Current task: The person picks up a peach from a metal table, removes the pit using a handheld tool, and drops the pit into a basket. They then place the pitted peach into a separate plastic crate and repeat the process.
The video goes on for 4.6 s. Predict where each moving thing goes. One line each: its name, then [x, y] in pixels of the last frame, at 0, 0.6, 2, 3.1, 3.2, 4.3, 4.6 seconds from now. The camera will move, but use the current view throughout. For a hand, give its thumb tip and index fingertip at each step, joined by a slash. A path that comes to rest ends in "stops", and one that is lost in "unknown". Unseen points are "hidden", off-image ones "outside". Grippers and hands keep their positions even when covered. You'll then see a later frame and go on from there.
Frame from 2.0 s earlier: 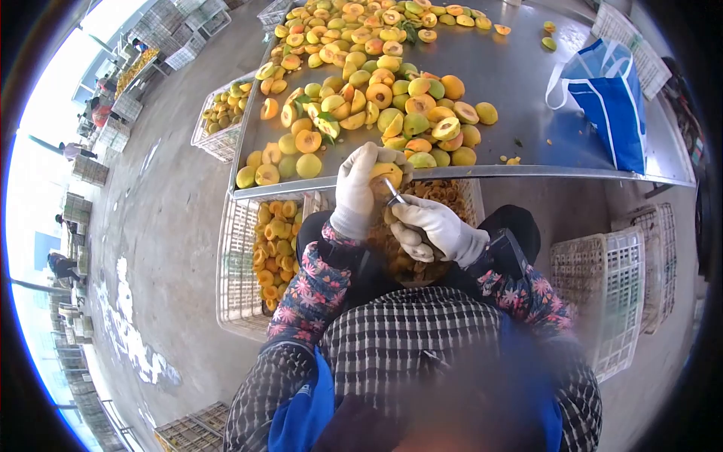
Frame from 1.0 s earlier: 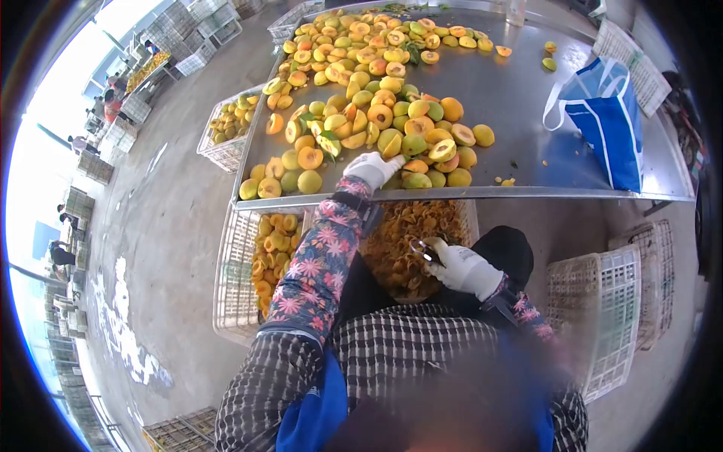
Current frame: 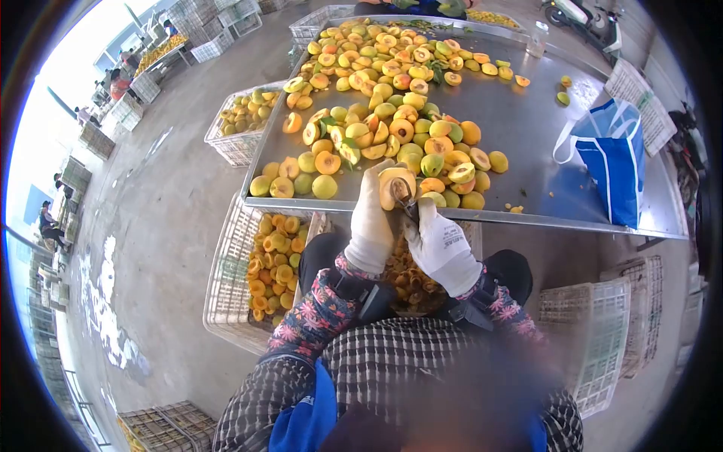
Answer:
metal pitting tool: [407, 203] [405, 223] [437, 265] [423, 204] [415, 209] [412, 240] [416, 235]
orange peach half: [432, 185] [432, 185] [432, 185] [398, 189] [397, 194] [402, 217] [404, 219]
left hand: [369, 170]/[391, 164] [372, 189]/[391, 182] [363, 195]/[360, 194] [392, 178]/[406, 169] [375, 173]/[403, 171] [381, 188]/[413, 201] [364, 189]/[411, 194]
right hand: [410, 224]/[418, 209] [404, 242]/[409, 213] [441, 275]/[435, 285] [421, 227]/[429, 199] [415, 229]/[424, 200] [411, 257]/[413, 234] [414, 252]/[412, 241]

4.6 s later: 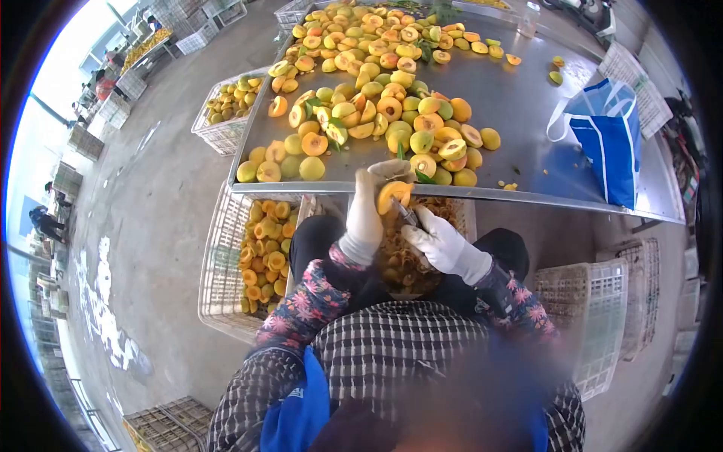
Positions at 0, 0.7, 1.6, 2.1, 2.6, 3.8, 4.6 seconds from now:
metal pitting tool: [407, 214] [414, 249] [439, 242] [428, 183] [428, 195] [418, 218] [418, 221]
pale green peach half: [423, 166] [423, 166] [418, 166] [404, 200] [408, 189] [406, 206] [410, 199]
left hand: [349, 166]/[399, 170] [364, 159]/[391, 183] [420, 164]/[401, 150] [400, 187]/[406, 172] [409, 189]/[411, 170] [390, 184]/[404, 175] [398, 182]/[414, 184]
right hand: [404, 230]/[402, 220] [419, 243]/[407, 264] [441, 260]/[443, 241] [417, 202]/[423, 184] [424, 208]/[426, 191] [420, 235]/[423, 220] [417, 233]/[422, 222]

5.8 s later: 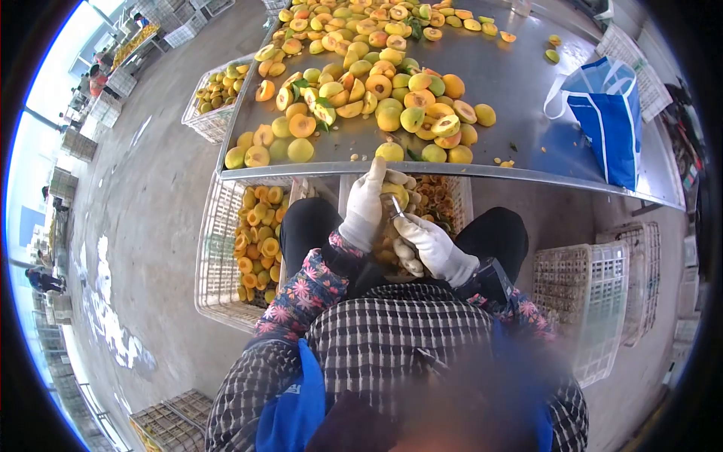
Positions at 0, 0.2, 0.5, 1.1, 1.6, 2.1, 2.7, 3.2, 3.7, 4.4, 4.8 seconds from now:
metal pitting tool: [399, 210] [399, 213] [401, 216] [417, 232] [427, 224] [404, 169] [398, 190] [398, 200] [416, 205] [435, 244] [417, 233]
yellow peach half: [390, 153] [390, 153] [390, 153] [390, 153] [390, 148] [371, 153] [380, 174] [388, 176] [405, 183] hidden hidden
yellow peach half: [300, 150] [300, 150] [300, 150] [300, 150] [300, 150] [300, 150] [300, 150] [300, 150] [300, 150] [300, 150] [320, 153]
left hand: [374, 157]/[404, 181] [374, 160]/[400, 179] [374, 161]/[399, 182] [283, 172]/[274, 161] [406, 151]/[391, 136] [342, 122]/[382, 126] [356, 140]/[391, 150] [379, 144]/[399, 163] [397, 148]/[415, 167] [215, 216]/[204, 208] [315, 145]/[297, 137]
right hand: [400, 217]/[394, 233] [409, 214]/[399, 236] [403, 225]/[397, 243] [422, 244]/[423, 217] [432, 240]/[427, 211] [408, 193]/[412, 171] [405, 202]/[406, 177] [393, 208]/[393, 194] [419, 204]/[409, 224] [440, 258]/[446, 251] [422, 250]/[431, 239]

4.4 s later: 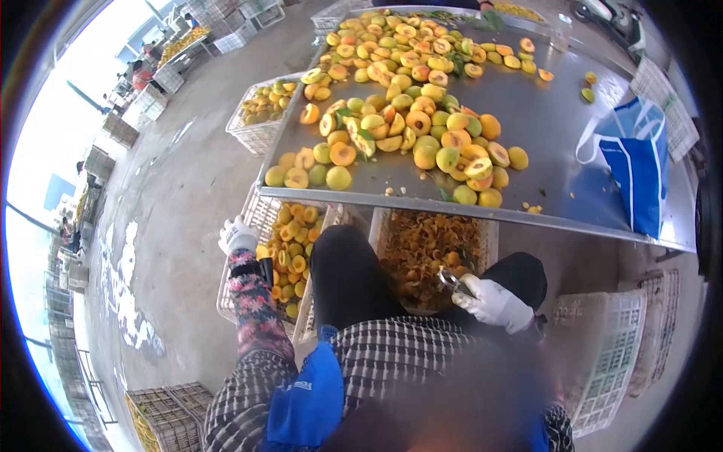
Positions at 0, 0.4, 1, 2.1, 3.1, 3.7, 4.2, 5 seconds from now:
metal pitting tool: [454, 284] [438, 271] [418, 213] [416, 234] [418, 237] [418, 243] [437, 276] [439, 272]
yellow peach half: [339, 177] [359, 185] [399, 200] [407, 216] [408, 217] [417, 227] [391, 216] hidden
left hand: [250, 227]/[240, 218] [353, 175]/[337, 165] [383, 178]/[410, 178] [386, 196]/[412, 192] [394, 189]/[412, 205] [399, 190]/[425, 210] [386, 200]/[395, 206] [352, 162]/[341, 151]
right hand: [457, 297]/[464, 291] [440, 288]/[451, 278] [416, 231]/[426, 214] [416, 248]/[421, 228] [412, 253]/[411, 242] [418, 251]/[414, 274] [441, 268]/[431, 288] [440, 286]/[444, 261]

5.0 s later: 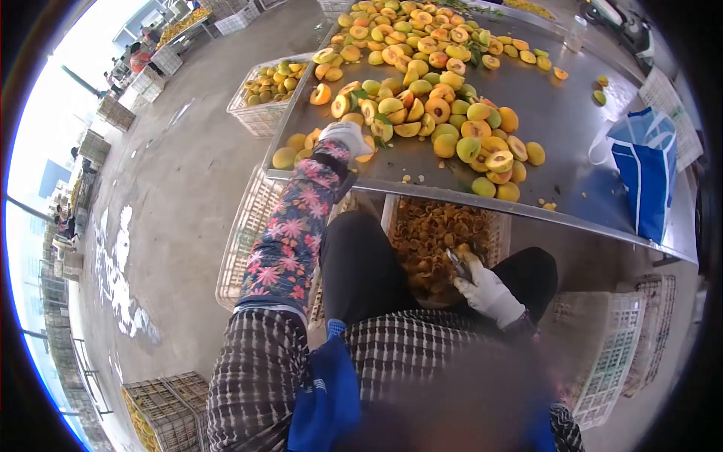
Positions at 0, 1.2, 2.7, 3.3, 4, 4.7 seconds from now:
metal pitting tool: [459, 266] [442, 235] [457, 263] [449, 211] [446, 232] [445, 227]
orange peach half: [364, 148] [439, 212] hidden hidden hidden hidden
pale green peach half: [383, 129] [383, 129] [398, 148] [437, 193] [443, 211] [445, 206]
left hand: [369, 146]/[356, 134] [440, 189]/[450, 192] [405, 142]/[394, 131] [412, 164]/[436, 167] [427, 174]/[447, 194] [433, 172]/[449, 193]
right hand: [459, 279]/[464, 254] [441, 248]/[445, 223] [456, 276]/[462, 274] [449, 230]/[457, 205] [443, 247]/[453, 230] [441, 240]/[435, 233]

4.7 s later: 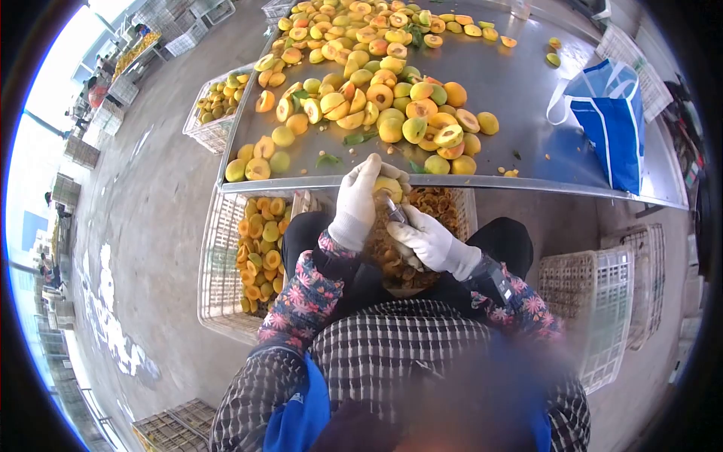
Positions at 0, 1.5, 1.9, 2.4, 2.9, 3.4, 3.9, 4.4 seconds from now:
metal pitting tool: [394, 211] [404, 251] [415, 250] [387, 180] [368, 164] [405, 149] [399, 157] [376, 177]
split yellow peach: [282, 136] [271, 132] [290, 131] [335, 168] [360, 179] [387, 164] [374, 173] [358, 181]
left hand: [371, 157]/[393, 176] [286, 138]/[275, 121] [286, 119]/[293, 118] [315, 136]/[343, 150] [341, 162]/[361, 160] [300, 157]/[315, 154] [315, 139]/[337, 127] [316, 158]/[345, 155]
right hand: [391, 225]/[386, 220] [407, 265]/[417, 258] [414, 263]/[425, 259] [367, 219]/[380, 180] [353, 198]/[359, 168] [393, 167]/[382, 141] [383, 185]/[376, 153] [368, 201]/[378, 182]

